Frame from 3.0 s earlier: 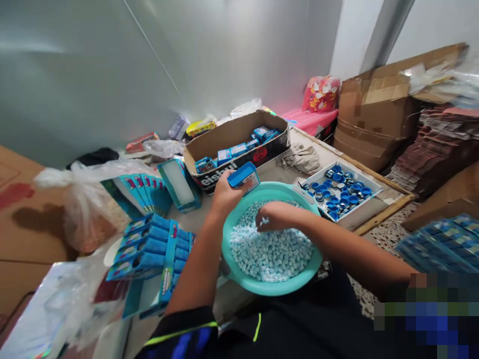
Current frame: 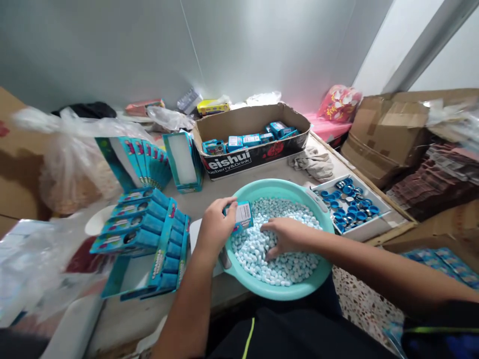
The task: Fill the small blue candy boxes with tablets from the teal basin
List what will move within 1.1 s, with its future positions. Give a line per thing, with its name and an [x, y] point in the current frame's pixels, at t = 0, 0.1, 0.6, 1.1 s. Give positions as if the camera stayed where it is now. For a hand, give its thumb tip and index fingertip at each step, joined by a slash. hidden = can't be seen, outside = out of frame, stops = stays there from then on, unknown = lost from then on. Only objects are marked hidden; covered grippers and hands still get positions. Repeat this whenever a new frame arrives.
small blue candy box: [240, 216] [243, 227] [239, 235] [251, 199]
left hand: [237, 203]/[240, 201] [242, 213]/[246, 211] [240, 228]/[234, 203] [257, 213]/[248, 196]
right hand: [267, 259]/[260, 232] [266, 249]/[258, 226] [282, 260]/[271, 220] [267, 251]/[253, 215]

